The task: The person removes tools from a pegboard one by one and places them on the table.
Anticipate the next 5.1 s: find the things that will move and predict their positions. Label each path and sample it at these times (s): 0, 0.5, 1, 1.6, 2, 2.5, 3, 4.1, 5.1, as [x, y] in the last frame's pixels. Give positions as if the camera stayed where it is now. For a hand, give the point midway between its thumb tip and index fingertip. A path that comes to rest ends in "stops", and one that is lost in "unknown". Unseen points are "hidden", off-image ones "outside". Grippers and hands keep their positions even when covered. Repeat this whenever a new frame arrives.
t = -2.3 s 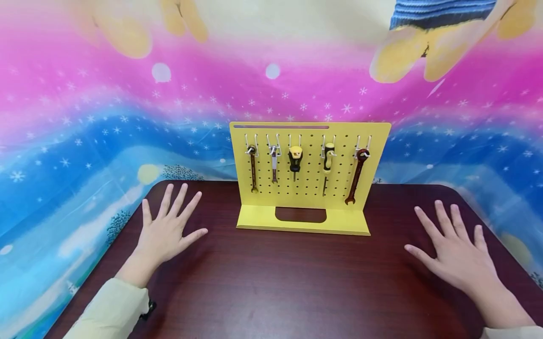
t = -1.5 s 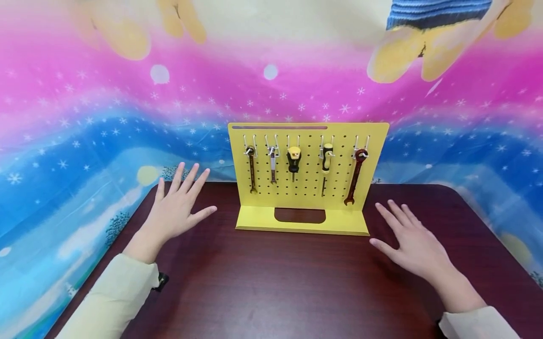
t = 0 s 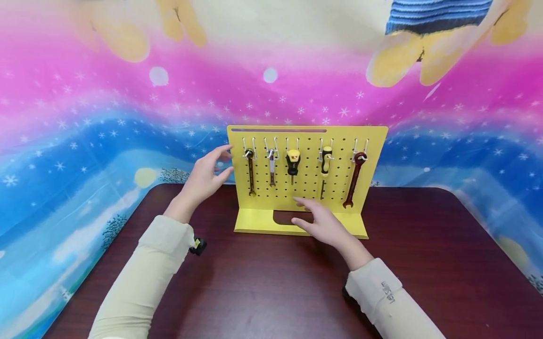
gold combination wrench: [251, 173] [251, 173] [251, 173] [253, 175] [250, 180] [251, 180] [251, 183] [247, 186] [244, 199]
left hand: [236, 158] [245, 158] [250, 159] [251, 157] [252, 157] [254, 157] [254, 157] [250, 159] [247, 172]
right hand: [296, 209] [276, 206] [268, 200] [262, 200] [254, 205] [256, 206] [256, 208] [252, 214] [247, 233]

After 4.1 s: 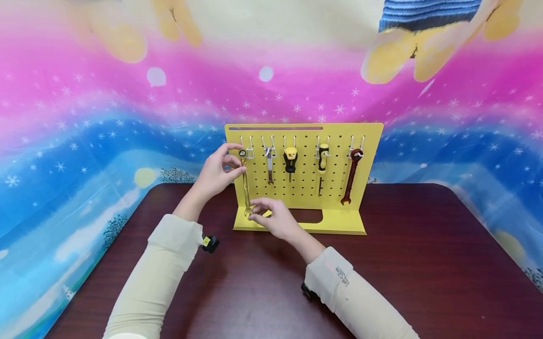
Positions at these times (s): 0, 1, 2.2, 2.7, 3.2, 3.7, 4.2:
gold combination wrench: [245, 184] [242, 197] [246, 230] [246, 243] [246, 253] [247, 256] [246, 262]
left hand: [248, 158] [245, 170] [249, 204] [249, 218] [247, 230] [249, 234] [247, 238]
right hand: [251, 212] [245, 230] [252, 266] [253, 278] [252, 287] [253, 289] [253, 293]

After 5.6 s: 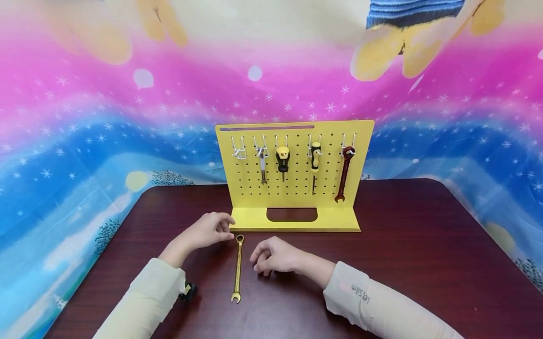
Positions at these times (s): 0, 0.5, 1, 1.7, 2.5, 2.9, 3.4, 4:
small silver wrench: [263, 165] [263, 165] [263, 165] [263, 165] [261, 167] [260, 169] [259, 171] [258, 175]
left hand: [236, 231] [226, 197] [229, 161] [255, 145] [260, 147] [262, 150] [262, 152] [261, 155]
right hand: [255, 268] [271, 234] [277, 206] [271, 192] [263, 188] [261, 190] [260, 193] [260, 198]

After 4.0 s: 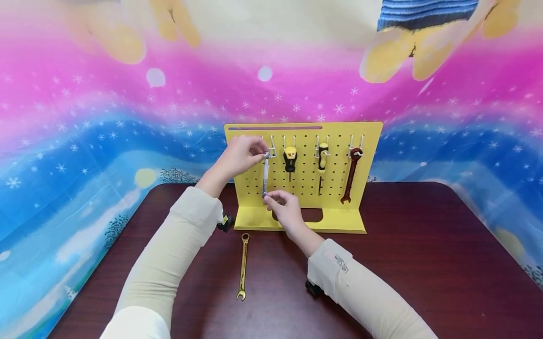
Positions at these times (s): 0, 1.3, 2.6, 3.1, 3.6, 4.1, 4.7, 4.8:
small silver wrench: [266, 174] [264, 179] [262, 206] [262, 222] [264, 234] [264, 244] [266, 255] [265, 255]
left hand: [269, 155] [267, 157] [267, 183] [264, 199] [267, 211] [267, 221] [267, 232] [267, 233]
right hand: [266, 198] [265, 205] [264, 234] [266, 250] [268, 262] [268, 274] [271, 282] [271, 283]

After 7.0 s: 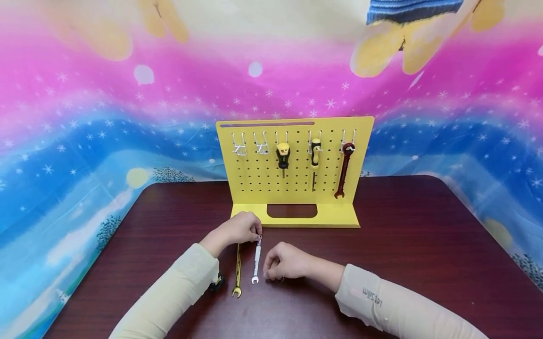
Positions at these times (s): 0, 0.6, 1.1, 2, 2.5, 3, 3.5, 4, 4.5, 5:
left hand: [262, 238] [253, 217] [247, 183] [268, 143] [282, 142] [284, 144] [286, 147] [287, 150] stops
right hand: [269, 279] [285, 255] [295, 225] [295, 190] [288, 183] [285, 180] [284, 181] [285, 185] [285, 189] [286, 190]

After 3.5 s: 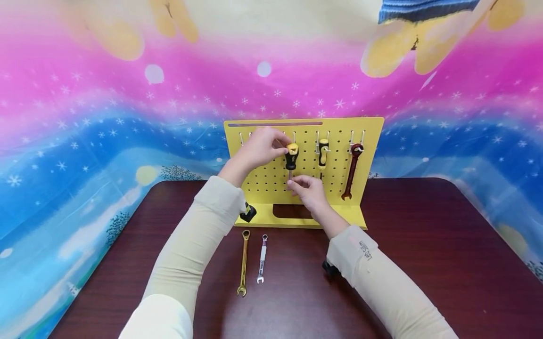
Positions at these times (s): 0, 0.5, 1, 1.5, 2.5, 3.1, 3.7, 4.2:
stubby black and yellow screwdriver: [292, 159] [293, 161] [293, 163] [293, 164] [294, 167] [294, 174] [292, 186] [289, 198]
left hand: [294, 147] [295, 150] [295, 153] [294, 153] [296, 155] [295, 162] [293, 175] [290, 188]
right hand: [290, 182] [292, 185] [292, 189] [292, 190] [294, 194] [295, 202] [293, 215] [292, 229]

